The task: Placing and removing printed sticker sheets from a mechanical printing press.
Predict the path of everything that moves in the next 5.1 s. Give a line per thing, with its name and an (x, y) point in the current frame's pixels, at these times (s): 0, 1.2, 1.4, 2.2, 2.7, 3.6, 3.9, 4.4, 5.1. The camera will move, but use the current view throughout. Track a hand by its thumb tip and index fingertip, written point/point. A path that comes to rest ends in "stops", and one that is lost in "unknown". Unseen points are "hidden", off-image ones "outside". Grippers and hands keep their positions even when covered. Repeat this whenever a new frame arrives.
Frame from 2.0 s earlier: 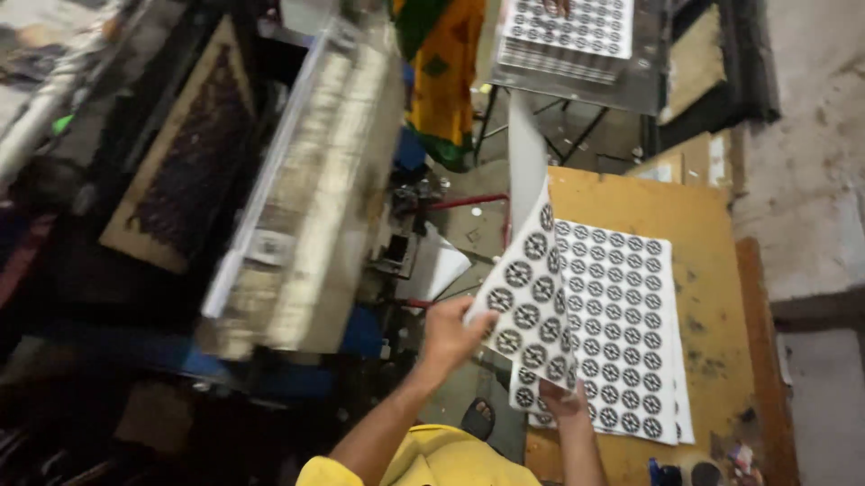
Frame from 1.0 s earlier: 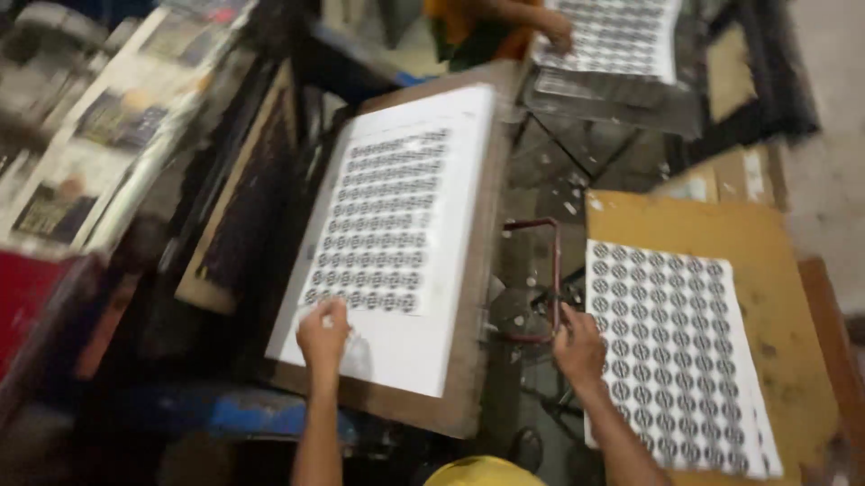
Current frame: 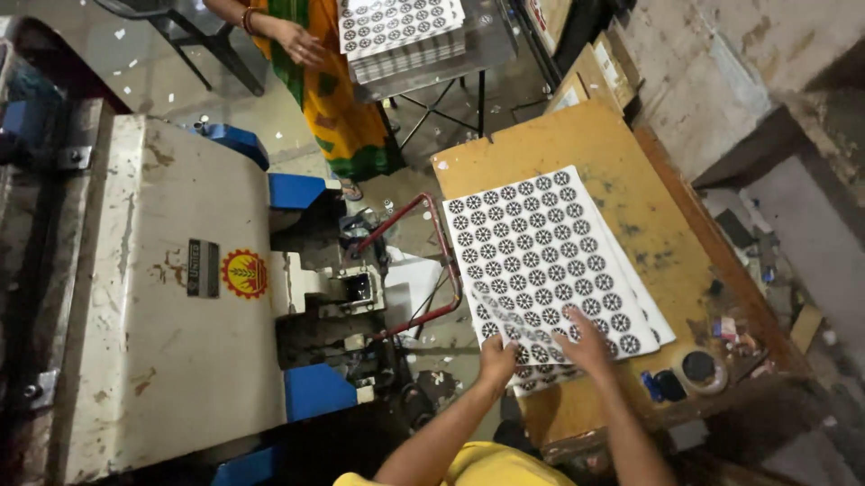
printed sticker sheet: (543, 270) (290, 260) (258, 282) hidden hidden (390, 27) stops
printed sticker sheet: hidden (550, 263) (550, 263) (550, 263) (539, 279) (294, 255) (262, 265) hidden hidden
left hand: (516, 343)/(520, 342) (221, 359)/(220, 366) (199, 383)/(202, 385) (501, 374)/(499, 367) (487, 326)/(487, 310) (216, 346)/(216, 350) (201, 363)/(196, 369) (460, 392)/(459, 388) (491, 335)/(495, 328)
right hand: (555, 336)/(569, 312) (332, 298)/(326, 278) (374, 293)/(365, 277) (494, 352)/(501, 315) (609, 352)/(616, 340) (323, 298)/(325, 273) (357, 300)/(351, 278) (486, 369)/(497, 328) (596, 357)/(615, 341)

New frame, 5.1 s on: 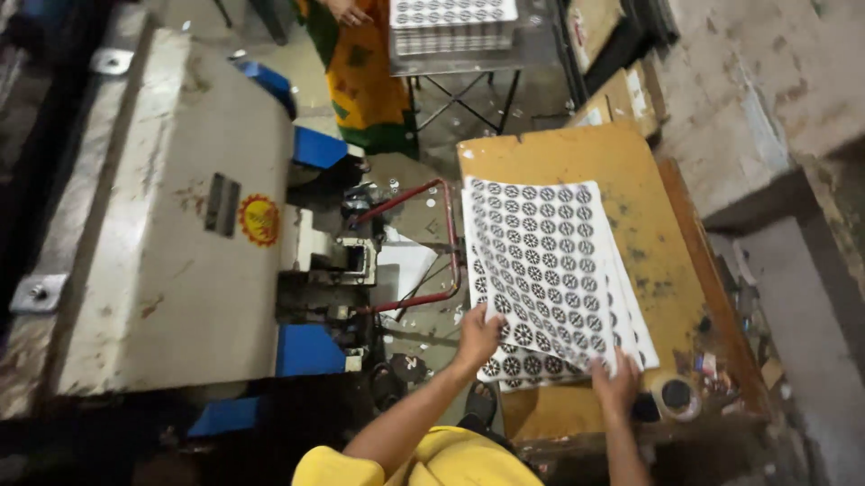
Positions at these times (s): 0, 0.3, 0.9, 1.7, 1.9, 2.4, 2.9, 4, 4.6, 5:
printed sticker sheet: (543, 274) (479, 238) (310, 201) hidden hidden hidden outside stops
printed sticker sheet: hidden (561, 271) (561, 271) (561, 271) (561, 271) (547, 274) (395, 200) outside stops
printed sticker sheet: hidden hidden hidden hidden hidden hidden (523, 271) (523, 271) (561, 263) (554, 260)
left hand: (499, 318)/(504, 312) (413, 292)/(416, 287) (232, 272)/(227, 278) (419, 343)/(418, 334) (473, 357)/(475, 354) (511, 323)/(514, 320) (318, 274)/(327, 275) (370, 321)/(382, 317) (513, 330)/(510, 330) (508, 294)/(510, 280)
right hand: (590, 360)/(610, 349) (527, 331)/(521, 320) (359, 244)/(361, 227) (485, 347)/(505, 310) (486, 338)/(499, 304) (599, 351)/(620, 336) (480, 271)/(471, 262) (484, 331)/(504, 297) (510, 316)/(522, 294) (602, 343)/(610, 335)

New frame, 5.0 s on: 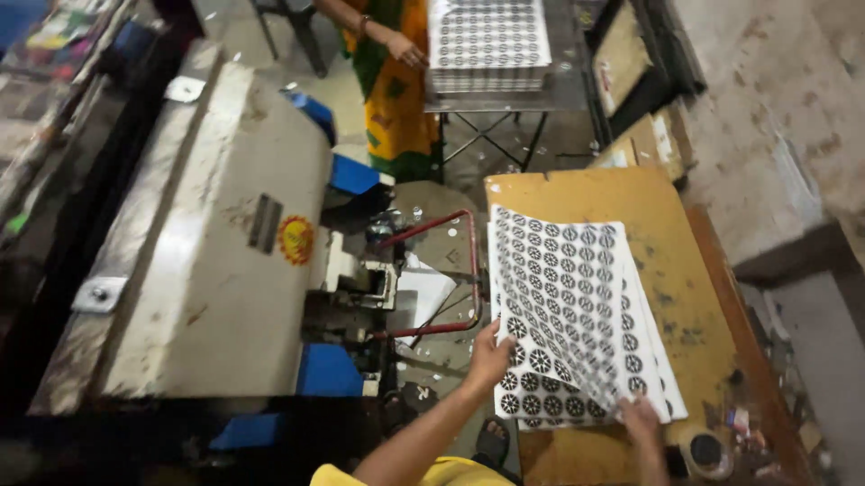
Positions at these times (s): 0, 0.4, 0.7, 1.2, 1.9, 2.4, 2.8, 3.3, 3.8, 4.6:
printed sticker sheet: (565, 304) (370, 248) (320, 222) (263, 239) hidden hidden (480, 46) stops
printed sticker sheet: hidden (570, 306) (570, 306) (570, 306) (570, 306) (563, 319) (460, 259) (334, 223) (498, 40) (498, 40)
left hand: (515, 337)/(517, 323) (324, 318)/(335, 325) (265, 294)/(260, 298) (230, 316)/(223, 318) (505, 408)/(505, 401) (529, 359)/(528, 345) (384, 327)/(390, 327) (257, 291)/(252, 297) (247, 347)/(259, 343) (520, 389)/(517, 387)
right hand: (614, 394)/(622, 385) (476, 297)/(465, 289) (384, 270)/(386, 253) (414, 284)/(405, 267) (503, 379)/(514, 346) (612, 403)/(637, 386) (521, 358)/(513, 347) (368, 271)/(371, 255) (458, 334)/(459, 319) (512, 375)/(524, 348)

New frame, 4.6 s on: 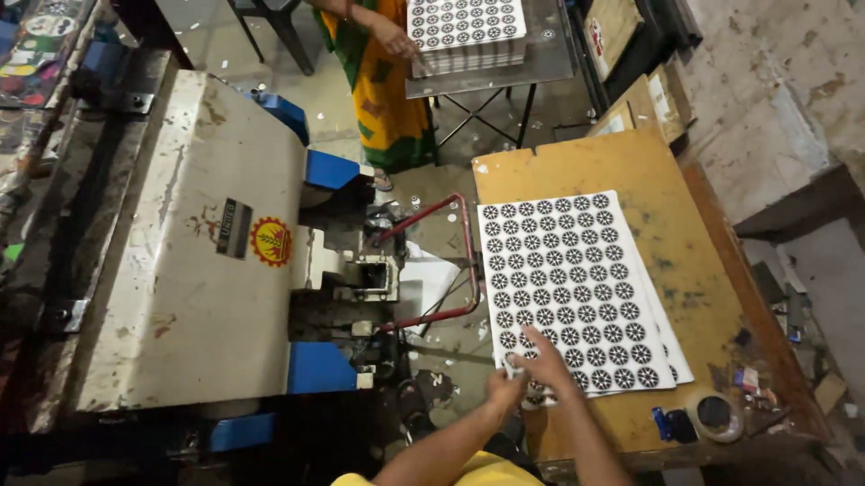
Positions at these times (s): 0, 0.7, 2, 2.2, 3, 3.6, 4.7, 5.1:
printed sticker sheet: (570, 294) (417, 251) hidden hidden hidden (448, 52) stops
printed sticker sheet: hidden (580, 298) (580, 298) (580, 298) (487, 269) (312, 231) hidden hidden
printed sticker sheet: hidden hidden hidden hidden (575, 283) (575, 283) (575, 283) (558, 290)
left hand: (527, 370)/(524, 368) (344, 304)/(353, 305) (500, 401)/(496, 392) (514, 400)/(512, 395) (457, 323)/(455, 307) (259, 304)/(254, 308) (570, 462)/(571, 460) (512, 350)/(517, 358)
right hand: (517, 358)/(527, 329) (501, 308)/(493, 298) (514, 380)/(534, 339) (518, 378)/(535, 339) (540, 355)/(535, 329) (370, 277)/(377, 251) (506, 351)/(512, 325) (528, 344)/(526, 339)

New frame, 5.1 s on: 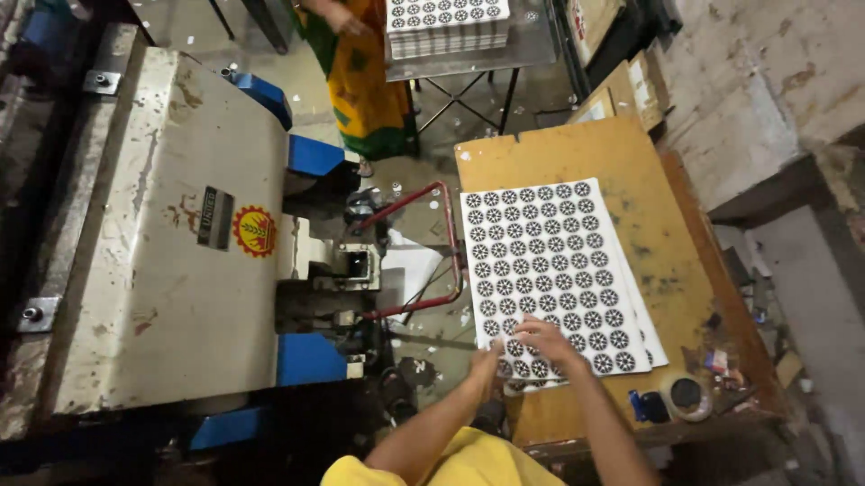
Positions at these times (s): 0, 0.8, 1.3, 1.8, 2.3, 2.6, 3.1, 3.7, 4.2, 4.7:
printed sticker sheet: (547, 281) (316, 202) (260, 228) hidden hidden hidden outside stops
printed sticker sheet: hidden (550, 270) (550, 270) (550, 270) (559, 286) (556, 277) (351, 197) (293, 211) hidden hidden
left hand: (503, 344)/(507, 352) (236, 291)/(244, 299) (195, 315)/(192, 326) (464, 377)/(465, 374) (531, 351)/(531, 353) (508, 319)/(503, 295) (279, 302)/(290, 309) (206, 305)/(196, 311) (435, 364)/(436, 359) (522, 361)/(519, 359)
right hand: (518, 337)/(516, 331) (370, 254)/(365, 237) (372, 270)/(359, 253) (493, 363)/(509, 322) (542, 344)/(558, 317) (625, 371)/(627, 362) (442, 262)/(435, 247) (342, 270)/(337, 250) (493, 364)/(512, 321) (511, 349)/(529, 318)

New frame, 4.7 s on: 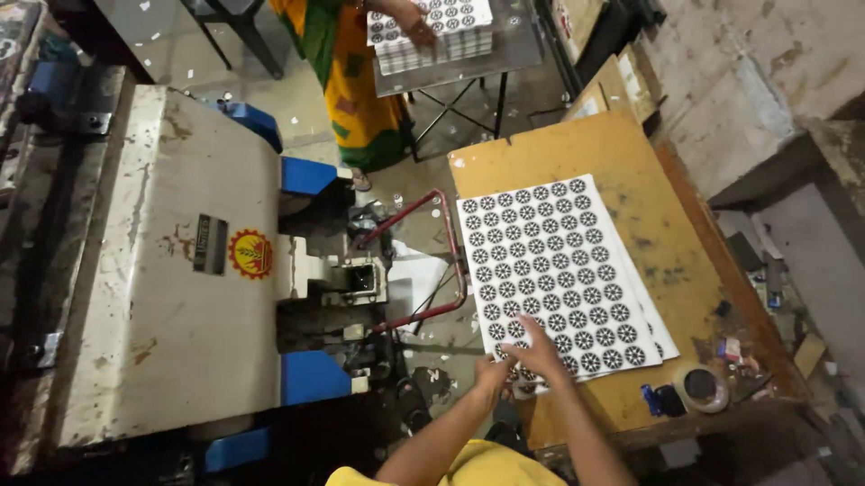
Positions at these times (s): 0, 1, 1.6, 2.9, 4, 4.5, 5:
printed sticker sheet: (554, 281) (325, 216) (230, 273) hidden (403, 14) stops
printed sticker sheet: hidden (431, 285) (431, 285) (518, 271) (214, 259) hidden hidden
printed sticker sheet: hidden hidden hidden (591, 280) (591, 280) (591, 280) (547, 267)
left hand: (516, 359)/(514, 357) (258, 310)/(260, 317) (202, 355)/(208, 358) (483, 323)/(489, 309) (198, 342)/(204, 350) (462, 344)/(468, 346) (520, 340)/(521, 337)
right hand: (503, 347)/(520, 315) (378, 256)/(376, 238) (398, 292)/(392, 280) (593, 374)/(589, 353) (369, 289)/(353, 274) (491, 349)/(493, 311) (571, 330)/(586, 306)

